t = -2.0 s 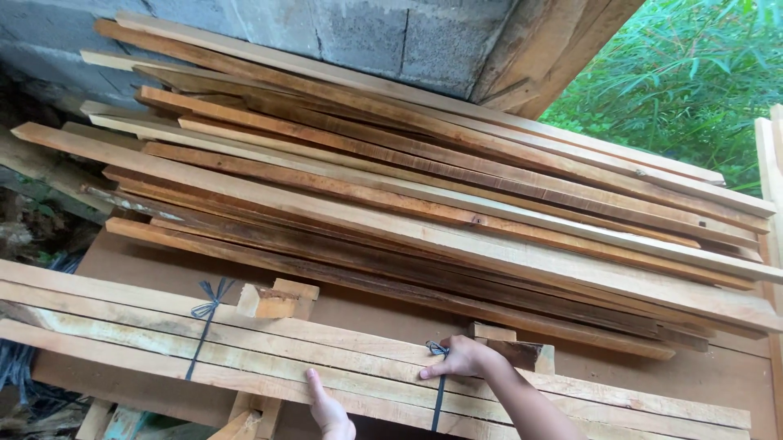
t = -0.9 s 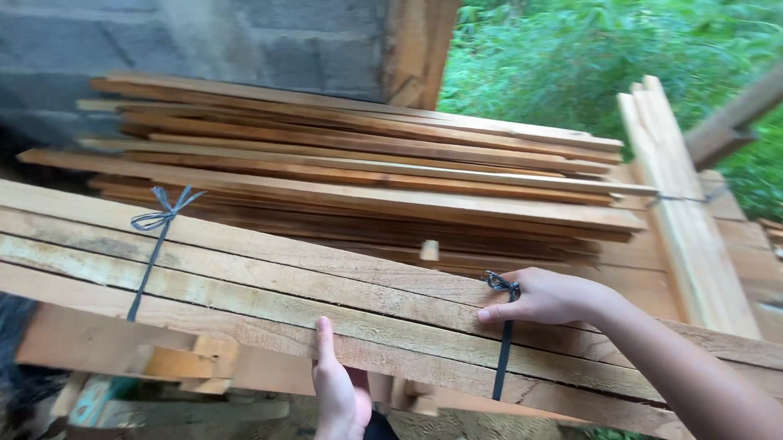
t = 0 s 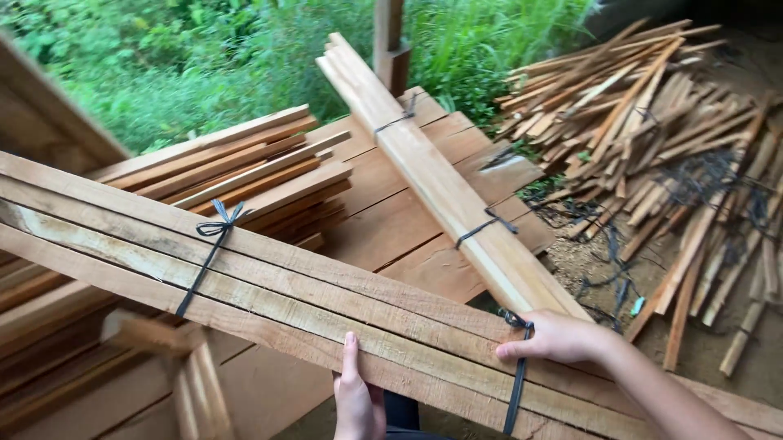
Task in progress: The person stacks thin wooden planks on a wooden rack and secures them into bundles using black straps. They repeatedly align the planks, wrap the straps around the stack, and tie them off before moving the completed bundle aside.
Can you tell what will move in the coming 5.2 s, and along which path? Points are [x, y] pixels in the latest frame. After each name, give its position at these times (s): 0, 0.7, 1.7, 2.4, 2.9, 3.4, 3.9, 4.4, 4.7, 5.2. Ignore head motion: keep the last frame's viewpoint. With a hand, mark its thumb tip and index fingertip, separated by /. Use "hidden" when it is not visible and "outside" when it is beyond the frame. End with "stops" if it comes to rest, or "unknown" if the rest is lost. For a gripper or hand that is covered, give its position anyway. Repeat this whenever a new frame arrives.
strapped bundle of wooden planks: [410, 342] [476, 235] [442, 196] [437, 201] [447, 196] [451, 192] [470, 170] [490, 177] [491, 179] [497, 184]
left hand: [348, 342]/[365, 336] [422, 195]/[428, 213] [402, 145]/[402, 167] [401, 180]/[393, 195] [477, 252]/[481, 272] [479, 252]/[483, 270] [543, 283]/[516, 301] [589, 313]/[561, 320] [587, 325]/[559, 330] [602, 324]/[575, 332]
right hand: [500, 353]/[514, 349] [519, 260]/[543, 274] [463, 203]/[474, 227] [470, 207]/[476, 216] [516, 255]/[512, 272] [519, 250]/[518, 266] [592, 312]/[587, 311] [613, 339]/[604, 338] [630, 344]/[622, 341] [627, 349]/[619, 354]

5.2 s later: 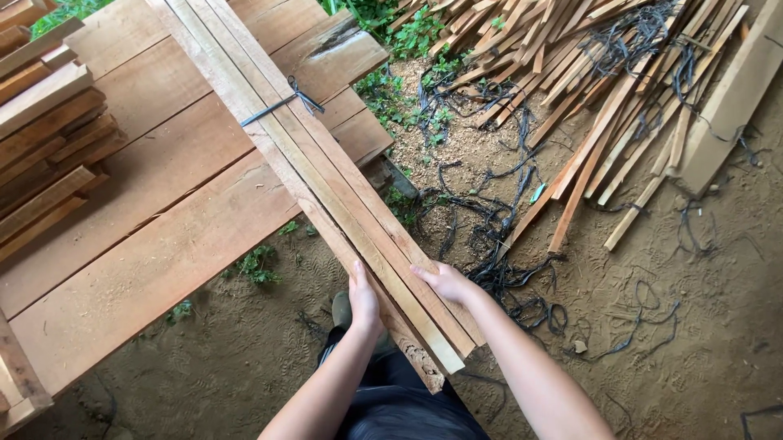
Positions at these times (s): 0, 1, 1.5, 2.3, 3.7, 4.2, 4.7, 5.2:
strapped bundle of wooden planks: [257, 95] [288, 43] stops
long pale wooden plank: [34, 101] [34, 101] [34, 101] [34, 101] [34, 101] outside outside outside
left hand: [358, 257]/[355, 260] [207, 326]/[162, 302] outside outside outside outside outside outside
right hand: [412, 269]/[419, 270] [281, 291]/[294, 247] [27, 402]/[24, 351] outside outside outside outside outside

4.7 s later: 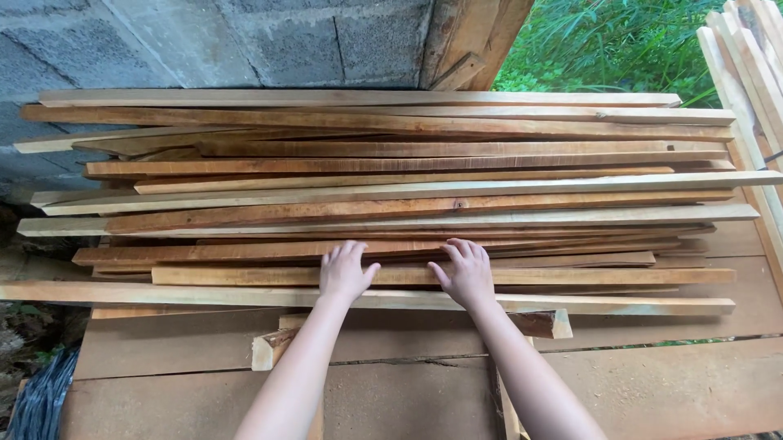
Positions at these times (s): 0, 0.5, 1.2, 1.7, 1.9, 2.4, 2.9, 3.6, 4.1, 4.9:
thin golden wooden plank: [434, 276] [422, 276] [397, 401] [393, 379] [392, 359] [389, 341] [393, 399] [402, 425] [404, 421] [396, 422]
left hand: [374, 267]/[365, 248] [370, 287]/[368, 272] [404, 397]/[365, 384] [382, 385]/[365, 364] [368, 367]/[353, 343] [369, 349]/[357, 329] [372, 406]/[358, 383] [372, 430]/[357, 408] [371, 429]/[364, 408] [384, 426]/[380, 403]
right hand: [432, 264]/[442, 247] [448, 287]/[452, 269] [416, 392]/[431, 361] [420, 387]/[435, 363] [420, 368]/[436, 344] [421, 349]/[427, 327] [427, 407]/[434, 383] [434, 426]/[438, 402] stops

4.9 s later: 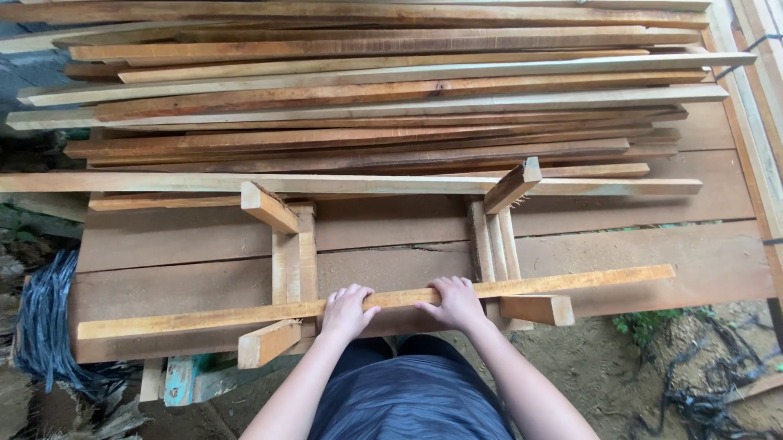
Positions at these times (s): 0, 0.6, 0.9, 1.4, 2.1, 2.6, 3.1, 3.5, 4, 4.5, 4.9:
thin orange-brown wooden plank: [391, 45] [391, 45] [391, 45] [391, 45] [410, 68] [404, 154] [390, 240] [389, 232] [398, 236] [399, 278] [399, 283]
left hand: [375, 311]/[371, 294] [372, 313]/[367, 297] [379, 307]/[370, 302] [355, 142]/[358, 138] [342, 96]/[329, 69] [354, 176]/[347, 151] [382, 254]/[370, 237] [371, 246]/[367, 228] [386, 313]/[387, 303] stops
right hand: [418, 306]/[430, 290] [416, 308]/[427, 293] [413, 303]/[428, 293] [400, 128]/[409, 115] [449, 88]/[455, 68] [486, 176]/[485, 146] [401, 249]/[411, 229] [399, 246]/[399, 224] [393, 247]/[401, 227] [400, 282]/[399, 268] [402, 287]/[407, 274]

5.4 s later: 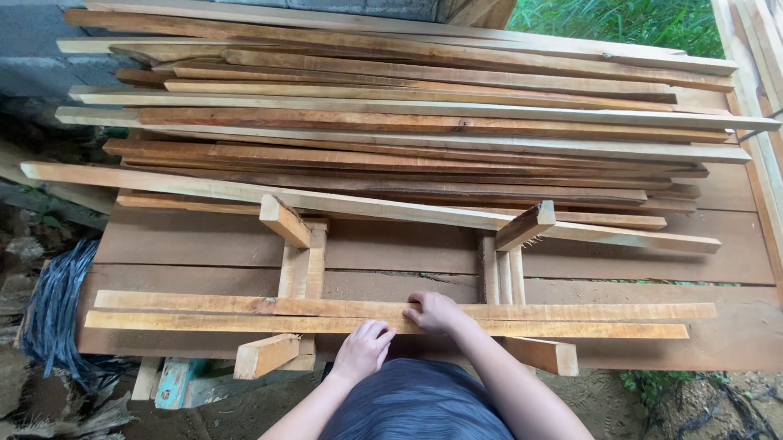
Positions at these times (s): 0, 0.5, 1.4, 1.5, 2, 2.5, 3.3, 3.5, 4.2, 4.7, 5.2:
thin golden wooden plank: [391, 326] [392, 328] [393, 328] [390, 329] [392, 326] [401, 303] [392, 263] [392, 263] [392, 263] [392, 271] [400, 303]
thin orange-brown wooden plank: [406, 310] [408, 312] [405, 308] [402, 308] [402, 306] [404, 314] [401, 306] [403, 321] [400, 329] stops
left hand: [385, 343]/[392, 329] [387, 342]/[392, 331] [386, 340]/[390, 332] [386, 340]/[389, 331] [370, 330]/[377, 307] [368, 319]/[378, 297] [377, 318]/[374, 297] [376, 334]/[375, 311] [379, 340]/[371, 318] [376, 336]/[367, 299] [375, 345]/[359, 297]
right hand: [407, 312]/[413, 304] [403, 316]/[421, 306] [402, 311]/[410, 296] [403, 314]/[409, 298] [433, 337]/[426, 313] [430, 314]/[430, 296] [410, 292]/[412, 284] [416, 325]/[426, 317] [406, 324]/[421, 315] [401, 291]/[414, 263] [419, 318]/[424, 296]

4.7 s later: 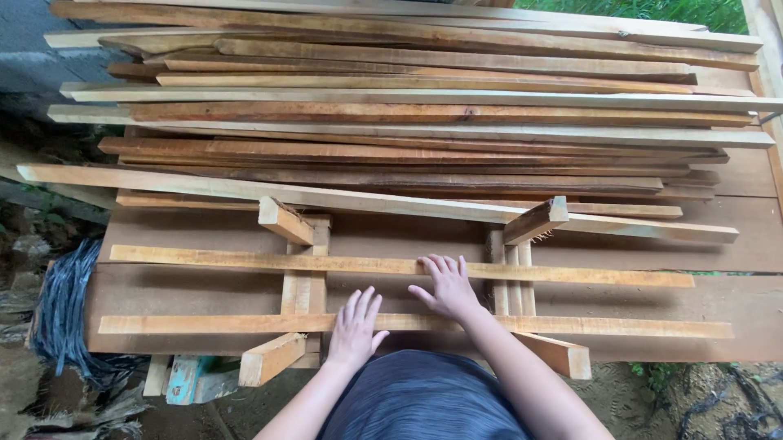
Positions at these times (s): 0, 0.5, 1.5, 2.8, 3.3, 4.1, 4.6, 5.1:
thin golden wooden plank: [401, 266] [410, 300] [410, 297] [407, 304] [409, 301] [411, 305] [409, 298] [409, 298]
left hand: [385, 332]/[375, 295] [385, 341]/[368, 293] [379, 351]/[379, 324] [383, 331]/[373, 295] [381, 333]/[373, 289] [389, 336]/[366, 297] [395, 170]/[389, 155] [364, 142]/[365, 119]
right hand: [411, 287]/[423, 258] [429, 314]/[434, 292] [408, 304]/[426, 294] [400, 311]/[414, 302] [406, 305]/[418, 296] [391, 308]/[424, 311] [439, 168]/[449, 152] [448, 138]/[466, 119]

